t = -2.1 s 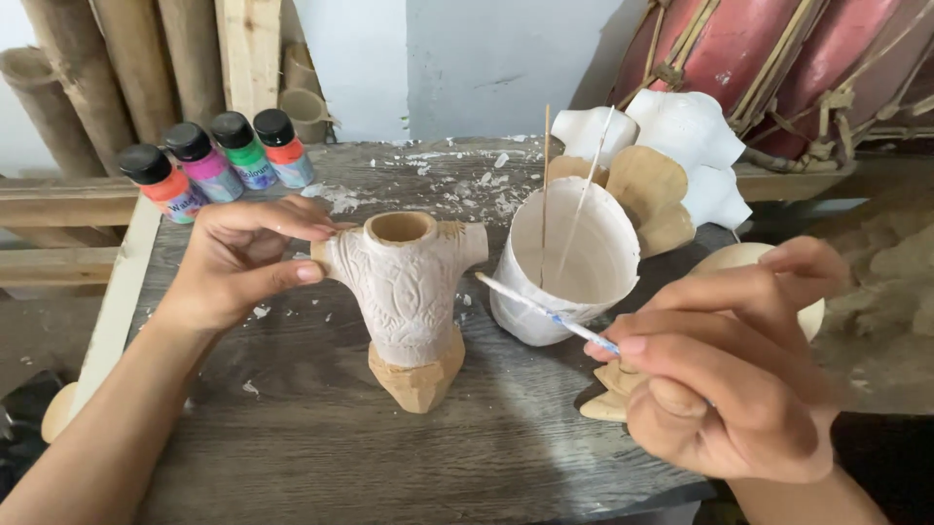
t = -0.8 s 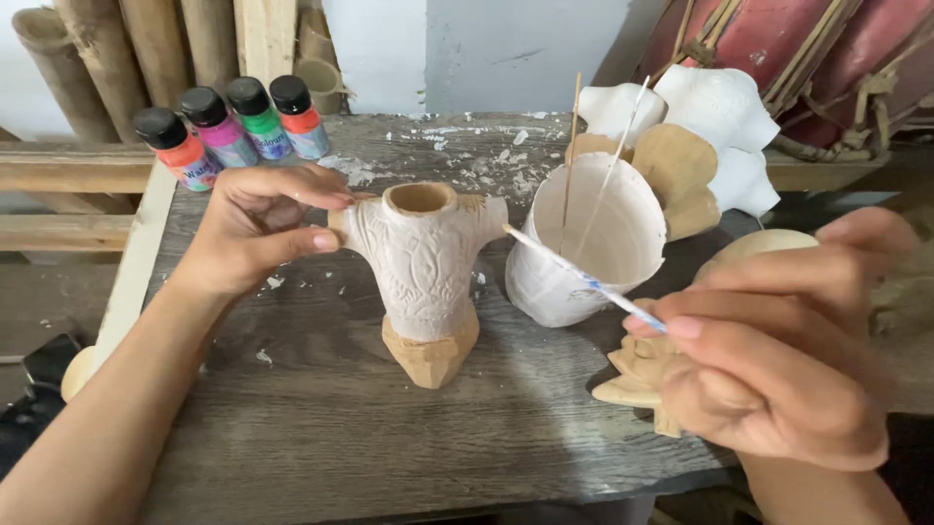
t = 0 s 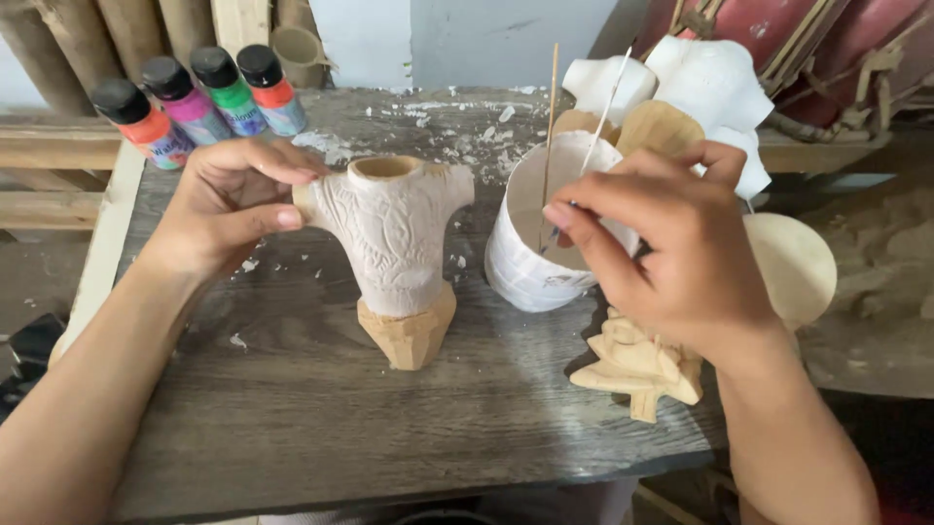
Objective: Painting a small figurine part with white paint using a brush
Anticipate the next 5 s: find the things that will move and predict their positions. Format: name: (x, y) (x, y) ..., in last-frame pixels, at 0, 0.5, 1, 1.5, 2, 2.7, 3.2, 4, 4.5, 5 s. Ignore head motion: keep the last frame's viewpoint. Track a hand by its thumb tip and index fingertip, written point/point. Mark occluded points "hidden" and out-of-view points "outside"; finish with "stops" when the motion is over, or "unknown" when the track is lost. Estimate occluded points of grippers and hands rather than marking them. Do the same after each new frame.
carved wooden torso figurine, partly painted white: (398, 260) (399, 262) (403, 258) (411, 264) (431, 281) (420, 282) (423, 288) (424, 233) (422, 224) (420, 222)
blue paintbrush smeared with white paint: (555, 235) (551, 244) (589, 221) (632, 189) (624, 186) (633, 178) (643, 174) (671, 167) (562, 223) (589, 188)
left hand: (304, 221)/(304, 179) (302, 230)/(303, 181) (310, 227)/(307, 180) (318, 224)/(321, 187) (350, 223)/(353, 196) (337, 259)/(341, 209) (359, 236)/(346, 207) (340, 193)/(332, 169) (327, 189)/(307, 157) (341, 195)/(315, 160)
right hand: (565, 206)/(566, 232) (559, 220)/(554, 240) (612, 183)/(595, 213) (693, 130)/(663, 164) (693, 124)/(665, 154) (715, 118)/(686, 145) (722, 116)/(689, 144) (781, 122)/(726, 145) (569, 198)/(565, 208) (620, 157)/(598, 194)

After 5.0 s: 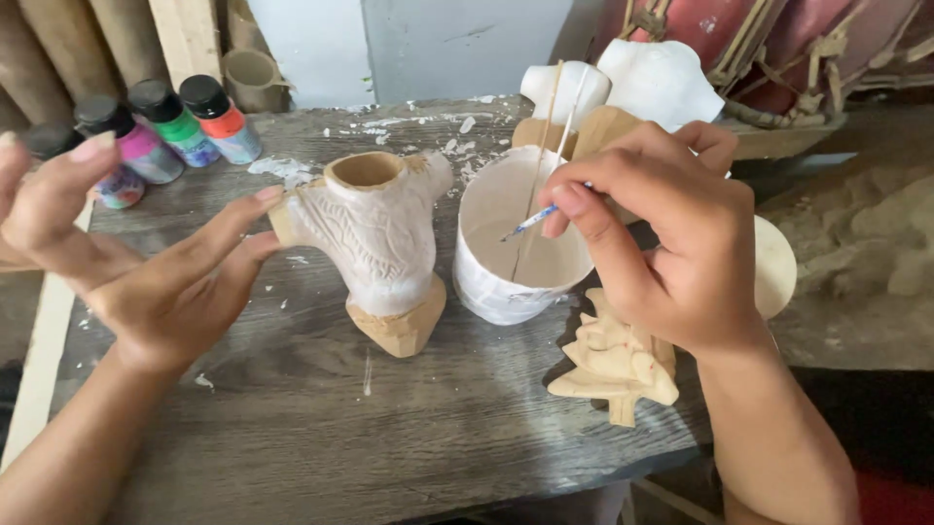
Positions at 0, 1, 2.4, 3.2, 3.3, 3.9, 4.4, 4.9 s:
carved wooden torso figurine, partly painted white: (382, 252) (377, 258) (381, 256) (383, 254) (390, 252) (381, 262) (370, 269) (378, 255)
blue paintbrush smeared with white paint: (543, 214) (616, 178) (652, 133) (641, 127) (636, 127) (558, 144) (402, 184) (328, 282)
left hand: (297, 232)/(265, 199) (276, 241)/(284, 198) (291, 223)/(263, 202) (319, 237)/(282, 200) (308, 229)/(272, 210) (297, 238)/(281, 215) (277, 240)/(285, 201) (295, 227)/(284, 192)
right hand: (570, 182)/(553, 219) (739, 139)/(684, 153) (845, 42)/(778, 95) (817, 33)/(757, 77) (801, 34)/(744, 82) (698, 31)/(667, 84) (485, 95)/(481, 128) (393, 285)/(384, 279)

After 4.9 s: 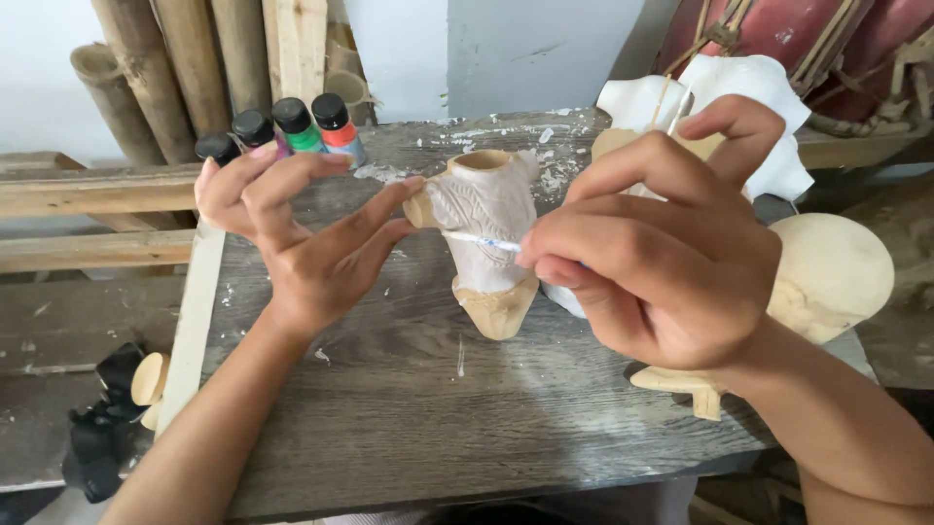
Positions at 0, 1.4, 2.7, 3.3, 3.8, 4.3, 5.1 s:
carved wooden torso figurine, partly painted white: (489, 242) (488, 243) (478, 264) (480, 264) (480, 263) (480, 260) (484, 257)
blue paintbrush smeared with white paint: (504, 245) (494, 255) (497, 246) (498, 254) (494, 249) (501, 238) (489, 273)
left hand: (422, 216)/(415, 187) (421, 214)/(400, 196) (426, 223)/(414, 206) stops
right hand: (570, 243)/(539, 247) (555, 289)/(542, 283) (609, 259)/(569, 247) (602, 277)/(570, 261) (603, 274)/(569, 253) (616, 252)/(573, 238) (581, 308)/(552, 293)

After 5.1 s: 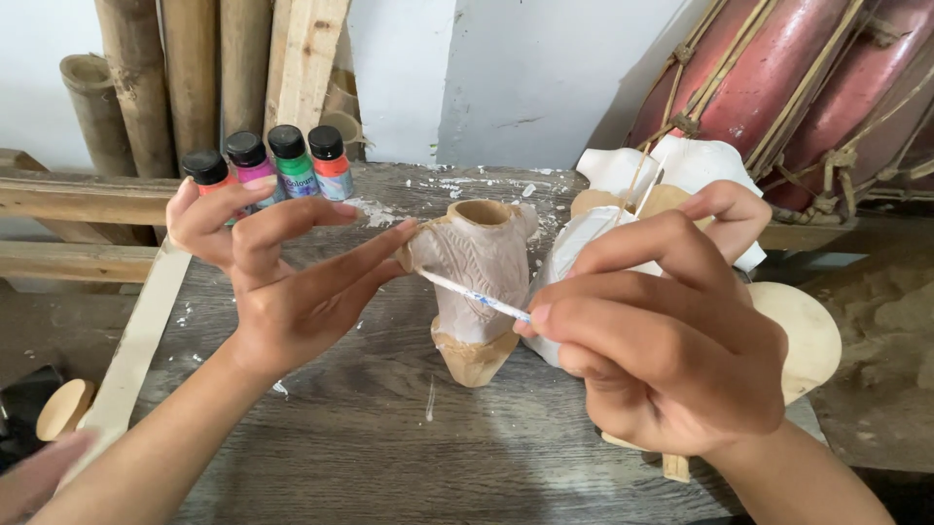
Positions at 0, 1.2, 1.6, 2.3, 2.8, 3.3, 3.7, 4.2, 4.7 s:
carved wooden torso figurine, partly painted white: (477, 290) (469, 285) (438, 276) (445, 319) stops
blue paintbrush smeared with white paint: (489, 302) (481, 311) (604, 275) (691, 217) (708, 183) (678, 232) (610, 279) stops
left hand: (417, 257)/(410, 237) (409, 245)/(404, 226) (372, 238)/(365, 217) (384, 284)/(381, 256) (375, 301)/(377, 261) (435, 401)/(493, 366) (430, 450)/(446, 369) (452, 419)/(438, 349) (407, 379)/(420, 323)
right hand: (582, 341)/(548, 327) (534, 334)/(524, 348) (695, 270)/(641, 264) outside/(808, 191) (932, 115)/(831, 125) (752, 171)/(725, 196) (616, 260)/(622, 267) (626, 261)/(613, 248) (632, 258)/(620, 245)

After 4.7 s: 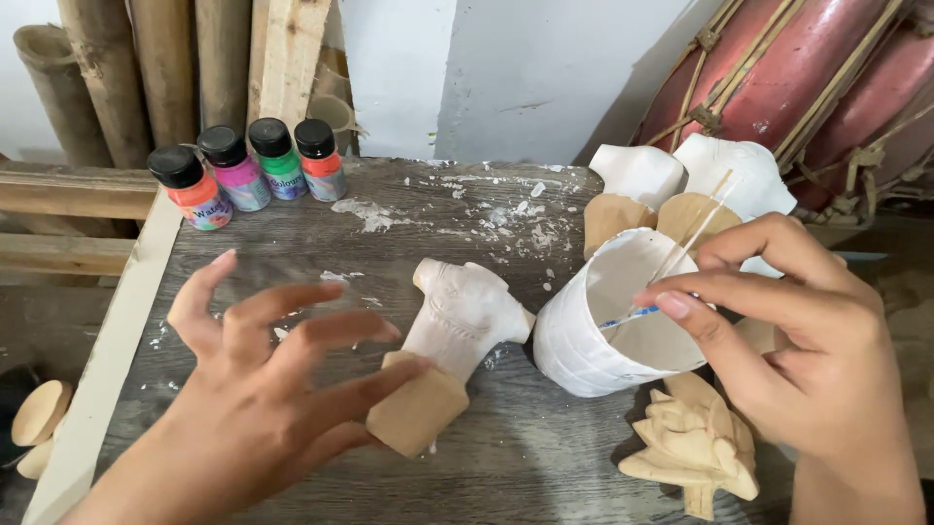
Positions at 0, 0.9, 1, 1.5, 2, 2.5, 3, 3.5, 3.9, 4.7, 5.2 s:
carved wooden torso figurine, partly painted white: (445, 350) (432, 399) (432, 399) (432, 399) (432, 399) (432, 399) (432, 399) (478, 424) (474, 417) stops
blue paintbrush smeared with white paint: (642, 312) (682, 317) (685, 326) (671, 301) (535, 224) (486, 209) (491, 193) (487, 195) (486, 176) (482, 208) (578, 150)
white plastic paint cup: (616, 315) (616, 315) (616, 315) (606, 289) (487, 214) (458, 205) (454, 209) stops
left hand: (406, 419)/(423, 365) outside/(432, 351) (435, 524)/(470, 323) (583, 339)/(570, 163) (469, 254)/(428, 82) (427, 268)/(379, 158) (393, 471)/(355, 337) (424, 495)/(421, 314) (457, 296)/(353, 147) (469, 276)/(331, 140) (448, 293)/(330, 143)
right hand: (670, 294)/(657, 279) (731, 307)/(705, 286) (725, 318)/(698, 301) (695, 284)/(669, 278) (552, 205)/(521, 207) (493, 195)/(479, 189) (499, 165)/(487, 178) (482, 170)/(488, 201) (479, 164)/(471, 178) (478, 181)/(492, 183) (666, 89)/(680, 97)

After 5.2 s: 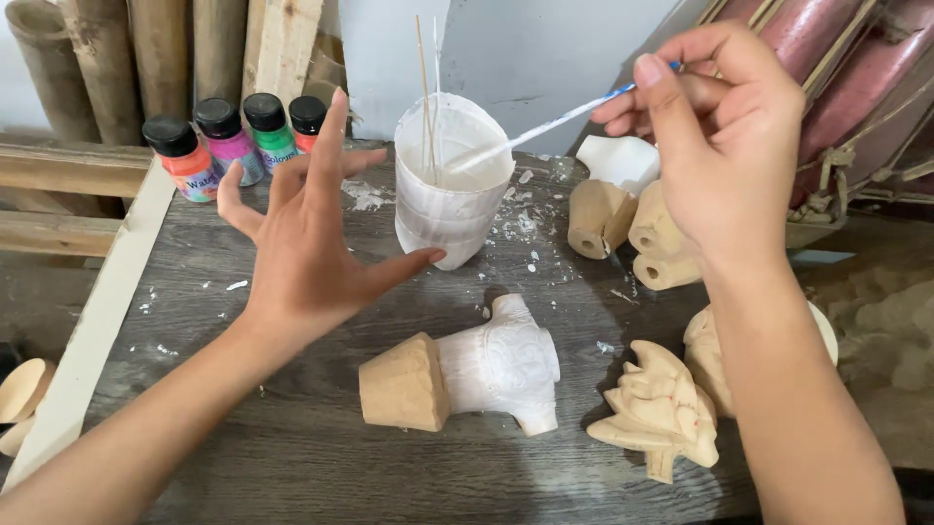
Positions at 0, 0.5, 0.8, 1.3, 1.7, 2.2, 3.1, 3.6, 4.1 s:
blue paintbrush smeared with white paint: (562, 120) (554, 123) (600, 151) (598, 315) (589, 351) (557, 355) (590, 390) (585, 385) (570, 383)
left hand: (438, 261)/(330, 105) (436, 263)/(330, 98) (405, 225)/(346, 91) (418, 388)/(406, 326) (424, 417)/(409, 346) (423, 420)/(414, 346) (429, 418)/(405, 340) (422, 436)/(398, 341) (420, 439)/(398, 341)
right hand: (642, 62)/(655, 70) (642, 84)/(643, 85) (690, 122)/(687, 110) (674, 271)/(670, 261) (651, 351)/(650, 301) (623, 358)/(590, 353) (666, 379)/(631, 385) (657, 373)/(619, 384) (628, 371)/(588, 387)

